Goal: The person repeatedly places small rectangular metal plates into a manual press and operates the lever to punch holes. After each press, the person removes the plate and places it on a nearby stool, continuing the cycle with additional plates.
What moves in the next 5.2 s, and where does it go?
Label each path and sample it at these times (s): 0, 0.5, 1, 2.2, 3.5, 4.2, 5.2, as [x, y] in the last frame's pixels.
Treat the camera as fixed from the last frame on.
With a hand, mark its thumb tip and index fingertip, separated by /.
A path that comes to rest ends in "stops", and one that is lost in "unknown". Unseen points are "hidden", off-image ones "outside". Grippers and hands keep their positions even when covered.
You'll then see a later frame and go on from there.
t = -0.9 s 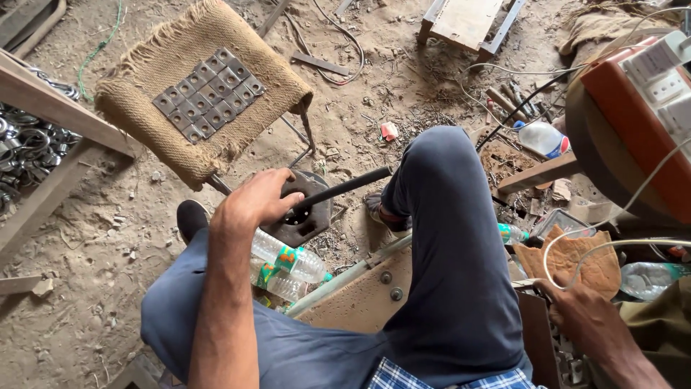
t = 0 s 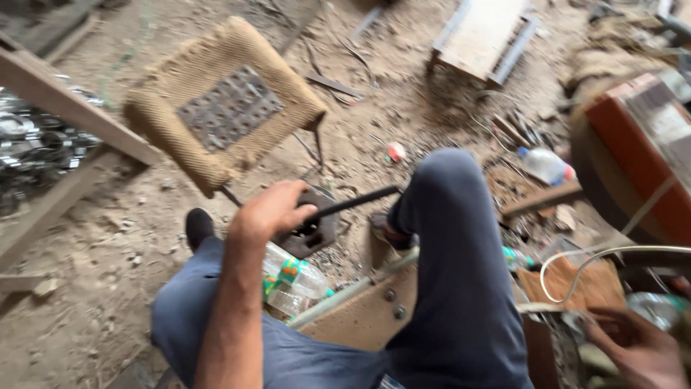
small stack of rectangular metal plates: [575, 321] [483, 260] [326, 155] [273, 141] hidden hidden [276, 205]
hammer with black handle: [348, 204] [348, 204] [348, 204] [348, 204] [367, 195] [362, 197] [347, 201]
left hand: [313, 210]/[304, 195] [319, 202]/[307, 190] [286, 132]/[299, 141] [287, 140]/[283, 129] [256, 149]/[248, 135] [262, 160]/[253, 151] [268, 205]/[260, 197]
right hand: [590, 329]/[591, 311] [527, 290]/[525, 283] [334, 147]/[326, 144] [285, 151]/[267, 131] [323, 228]/[315, 228] [318, 226]/[320, 228] [322, 211]/[322, 194]

